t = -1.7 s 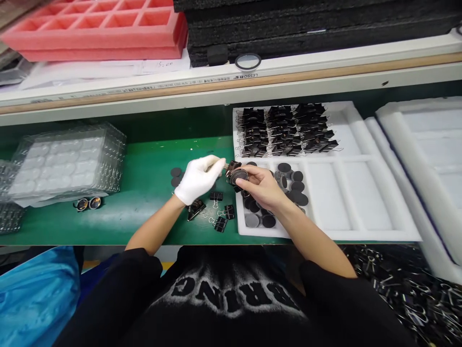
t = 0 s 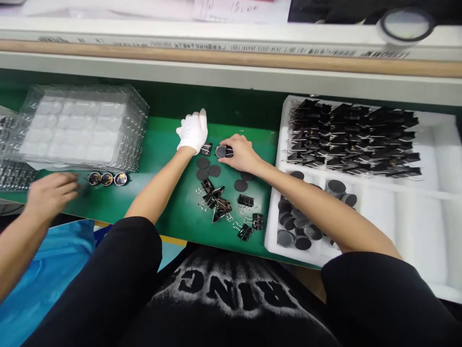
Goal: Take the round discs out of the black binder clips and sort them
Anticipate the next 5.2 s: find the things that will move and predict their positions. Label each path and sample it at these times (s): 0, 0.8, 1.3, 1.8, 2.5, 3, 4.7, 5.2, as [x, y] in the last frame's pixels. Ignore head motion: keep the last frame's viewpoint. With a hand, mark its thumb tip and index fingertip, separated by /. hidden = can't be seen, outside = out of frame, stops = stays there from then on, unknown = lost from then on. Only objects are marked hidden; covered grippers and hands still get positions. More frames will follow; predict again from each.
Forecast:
dark disc on a round metal case: [221, 151] [215, 150] [214, 149] [214, 149] [247, 160] [317, 177] outside hidden
black binder clip: [229, 151] [222, 151] [219, 151] [220, 151] [261, 163] [334, 180] outside hidden
black binder clip: [206, 149] [207, 149] [207, 148] [207, 148] [236, 154] [296, 169] outside [422, 118]
left hand: [202, 119]/[202, 112] [206, 119]/[203, 114] [202, 118]/[202, 119] [202, 112]/[204, 122] [235, 128]/[224, 157] [273, 165]/[267, 158] [197, 218]/[200, 201] [197, 220]/[197, 206]
right hand: [219, 160]/[218, 146] [213, 157]/[212, 145] [211, 157]/[209, 145] [212, 158]/[210, 145] [243, 174]/[245, 171] [328, 181]/[324, 172] outside [449, 113]/[445, 112]

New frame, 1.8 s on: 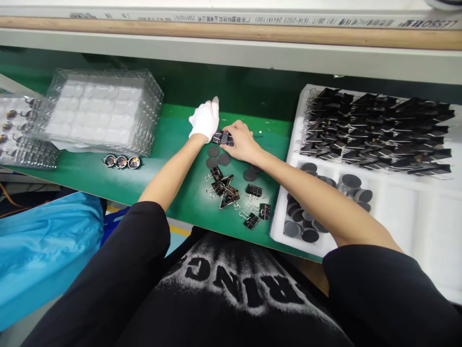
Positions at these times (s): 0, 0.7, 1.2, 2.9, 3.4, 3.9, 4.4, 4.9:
dark disc on a round metal case: [224, 138] [260, 144] [331, 163] outside hidden hidden hidden hidden
black binder clip: [230, 140] [275, 145] [350, 167] outside hidden hidden hidden hidden
black binder clip: [217, 138] [249, 139] [314, 157] outside [460, 112] outside [457, 111] outside
left hand: [215, 99]/[216, 110] [250, 110]/[235, 142] [287, 149]/[280, 144] [205, 203]/[209, 184] [204, 205]/[205, 191] stops
right hand: [222, 146]/[221, 134] [256, 155]/[257, 155] [344, 167]/[340, 159] outside outside outside outside [432, 170]/[431, 154]

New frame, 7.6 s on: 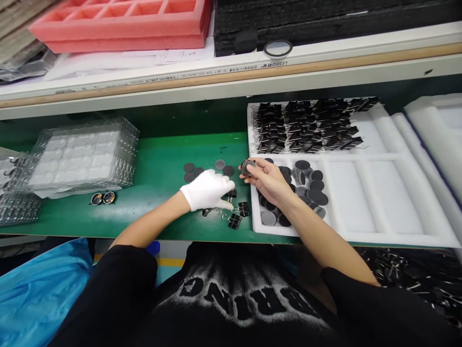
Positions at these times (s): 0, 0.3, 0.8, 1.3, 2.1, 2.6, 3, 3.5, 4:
round metal case with gold interior: [248, 169] [247, 170] [242, 179] [245, 175] [250, 175] [246, 196] [245, 193] [240, 192] [247, 176]
dark round disc: [248, 168] [247, 169] [242, 178] [245, 175] [250, 175] [246, 198] [244, 193] [240, 193] [247, 176]
black binder clip: hidden [226, 176] [230, 172] [227, 173] [241, 174] [245, 191] [238, 185] [248, 188] [257, 169]
black binder clip: hidden hidden hidden hidden [216, 198] [214, 190] [224, 186] [231, 192] [237, 182]
left hand: [233, 202]/[224, 189] [226, 169]/[220, 176] [229, 176]/[214, 183] [224, 178]/[207, 185] [223, 197]/[216, 190] [214, 191]/[203, 199] [230, 197]/[217, 193] [229, 201]/[210, 206] [232, 191]/[220, 201]
right hand: [245, 166]/[245, 163] [246, 167]/[244, 164] [237, 183]/[235, 179] [241, 175]/[239, 171] [243, 183]/[244, 175] [239, 207]/[240, 193] [237, 207]/[233, 194] [240, 199]/[242, 186] [247, 174]/[253, 168]

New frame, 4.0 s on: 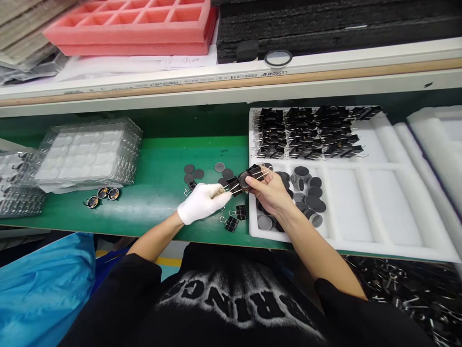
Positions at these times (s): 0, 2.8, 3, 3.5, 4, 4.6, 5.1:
round metal case with gold interior: [114, 194] [114, 194] [114, 194] [157, 198] [168, 185] [181, 168] [213, 167]
round metal case with gold interior: [93, 202] [93, 202] [97, 205] hidden hidden hidden [149, 189]
dark round disc: hidden hidden hidden hidden [295, 184] [243, 171] [218, 166]
left hand: [229, 194]/[218, 204] [110, 212]/[96, 209] [84, 203]/[84, 198] [161, 198]/[154, 190] [172, 194]/[169, 180] [185, 174]/[177, 165] [221, 171]/[213, 159]

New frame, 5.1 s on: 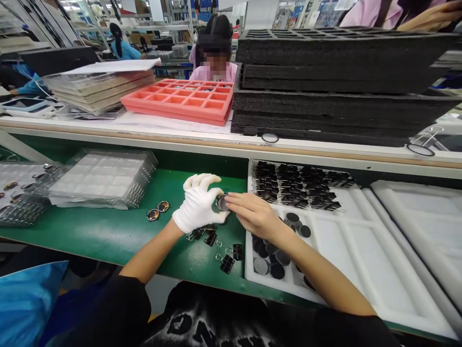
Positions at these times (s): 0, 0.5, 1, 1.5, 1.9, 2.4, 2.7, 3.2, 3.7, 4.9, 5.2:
round metal case with gold interior: [221, 202] [255, 203] [245, 218] [239, 224] [241, 231] [254, 218] [252, 217] [258, 213] [251, 219] [253, 233] [254, 232]
dark round disc: [224, 202] [256, 202] [245, 218] [240, 225] [240, 234] [253, 218] [251, 217] [257, 212] [250, 220] [250, 233] [251, 232]
black binder clip: hidden hidden [201, 230] [231, 211] [235, 226] [232, 219] [239, 221] [249, 214] [250, 227] [260, 234] [260, 233]
black binder clip: hidden hidden hidden hidden hidden hidden hidden [216, 237] [224, 220] [240, 233] [241, 232]
left hand: [225, 207]/[220, 196] [221, 216]/[213, 213] [212, 217]/[206, 217] [229, 214]/[217, 221] [227, 238]/[212, 233] [227, 229]/[211, 228] [233, 232]/[216, 232] [224, 222]/[219, 225] [222, 215]/[211, 227] [230, 237]/[215, 238] [233, 234]/[220, 239]
right hand: [235, 212]/[224, 212] [253, 201]/[256, 201] [241, 217]/[237, 212] [237, 228]/[233, 223] [238, 241]/[235, 238] [248, 221]/[244, 217] [248, 218]/[245, 213] [255, 212]/[253, 209] [247, 218]/[241, 220] [246, 238]/[238, 229] [245, 237]/[236, 226]

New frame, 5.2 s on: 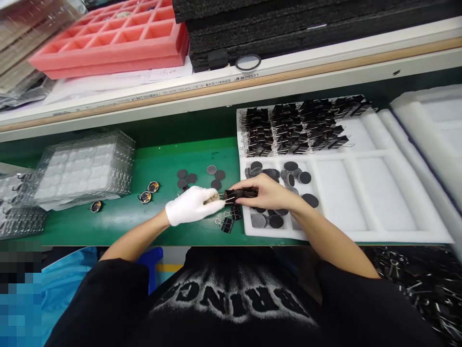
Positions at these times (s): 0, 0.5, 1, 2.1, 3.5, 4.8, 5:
round metal case with gold interior: [240, 195] [252, 190] [398, 104] [359, 112] hidden hidden hidden
round metal case with gold interior: [146, 198] [146, 198] [146, 198] [146, 198] [196, 205] [228, 186] [226, 188]
dark round disc: [240, 194] [253, 189] [399, 102] [359, 110] hidden hidden hidden
dark round disc: hidden hidden hidden hidden [207, 199] [230, 185] [229, 187]
black binder clip: [250, 193] [262, 191] [415, 102] [370, 112] hidden hidden hidden
black binder clip: [230, 197] [241, 193] [379, 106] [346, 111] hidden hidden hidden
left hand: [222, 201]/[211, 208] [232, 193]/[223, 202] [207, 232]/[217, 226] [206, 230]/[213, 224] [215, 203]/[195, 174] [178, 184]/[180, 181] [189, 197]/[182, 198]
right hand: [235, 201]/[225, 191] [244, 203]/[234, 178] [392, 107]/[392, 99] [351, 116]/[355, 105] [206, 205]/[212, 195] [226, 186]/[229, 179] [225, 187]/[229, 180]

